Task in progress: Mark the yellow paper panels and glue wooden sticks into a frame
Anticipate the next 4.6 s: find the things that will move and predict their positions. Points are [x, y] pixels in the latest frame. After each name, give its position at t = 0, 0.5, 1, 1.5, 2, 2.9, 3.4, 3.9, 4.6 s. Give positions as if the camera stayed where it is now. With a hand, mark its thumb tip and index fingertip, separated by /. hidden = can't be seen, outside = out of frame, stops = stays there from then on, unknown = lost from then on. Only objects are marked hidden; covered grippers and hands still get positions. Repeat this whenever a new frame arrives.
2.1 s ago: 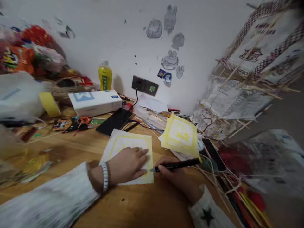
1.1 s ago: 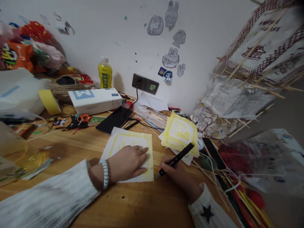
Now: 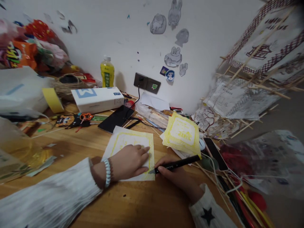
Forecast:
black marker with yellow end: [176, 165] [175, 165] [175, 162] [174, 168] [172, 170] [170, 173] [174, 165] [178, 171] [177, 181]
left hand: [148, 169]/[147, 160] [148, 168]/[147, 161] [147, 168]/[147, 161] [145, 166]/[146, 162] [145, 162]/[146, 161] [146, 163]/[146, 161] [145, 161]/[146, 161] [145, 162]/[145, 160] [146, 165]/[145, 158]
right hand: [157, 167]/[156, 169] [157, 167]/[156, 171] [157, 166]/[158, 174] [154, 171]/[152, 174] [151, 175]/[148, 173] [148, 179]/[145, 176] [154, 169]/[153, 174] [156, 168]/[154, 172] [153, 177]/[149, 180]

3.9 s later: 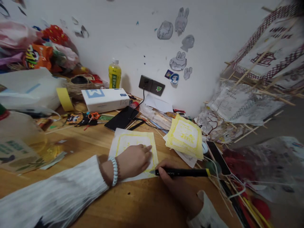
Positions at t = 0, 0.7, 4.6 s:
black marker with yellow end: [181, 172] [180, 182] [181, 160]
right hand: [159, 168]/[158, 172] [156, 177]/[153, 179] [164, 156]/[160, 161]

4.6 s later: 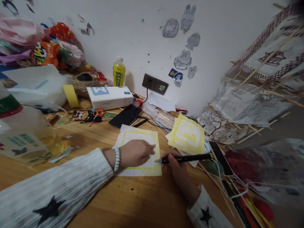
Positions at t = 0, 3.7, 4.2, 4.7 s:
black marker with yellow end: [184, 158] [194, 163] stops
yellow-bordered paper panel: [139, 151] [162, 145] [160, 146] [159, 147]
crumpled white tissue: hidden [124, 156] [131, 159] hidden
left hand: [148, 157]/[155, 158] [147, 142]/[147, 149] [159, 146]/[157, 143] unknown
right hand: [167, 154]/[163, 159] [181, 147]/[183, 142] unknown

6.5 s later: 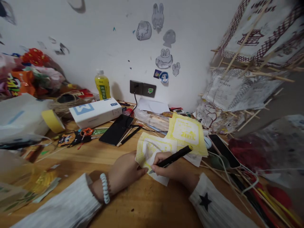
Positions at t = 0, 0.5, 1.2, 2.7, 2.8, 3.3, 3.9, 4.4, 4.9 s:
black marker with yellow end: [172, 159] [175, 157] [185, 166] [177, 162] [177, 163] [181, 161] [182, 161] [180, 160] [179, 163]
right hand: [152, 168]/[156, 171] [155, 166]/[159, 169] [160, 167]/[163, 172] [155, 170]/[157, 172] [155, 170]/[157, 172] [159, 167]/[163, 171] [161, 168]/[165, 173] [160, 171]/[166, 175] [157, 170]/[159, 173]

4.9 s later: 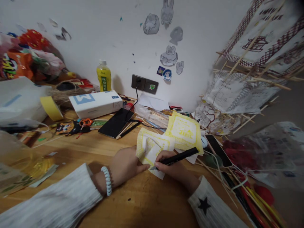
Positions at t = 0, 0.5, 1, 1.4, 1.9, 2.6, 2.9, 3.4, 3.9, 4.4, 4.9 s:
right hand: [155, 164]/[156, 167] [157, 163]/[159, 167] [160, 161]/[162, 166] [160, 165]/[163, 169] [156, 164]/[159, 167] [159, 162]/[161, 167] [161, 162]/[163, 166] [161, 164]/[164, 168] [160, 166]/[164, 170] [159, 154]/[157, 160] [155, 163]/[159, 168]

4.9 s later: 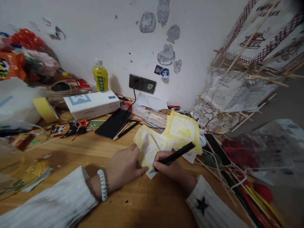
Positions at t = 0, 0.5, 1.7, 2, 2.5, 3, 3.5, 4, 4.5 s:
right hand: [153, 164]/[157, 169] [152, 167]/[157, 172] [151, 168]/[154, 171] [154, 166]/[157, 170] [157, 160]/[161, 166] [150, 167]/[153, 170] [155, 164]/[158, 169] [160, 165]/[162, 168] [150, 167]/[152, 167]

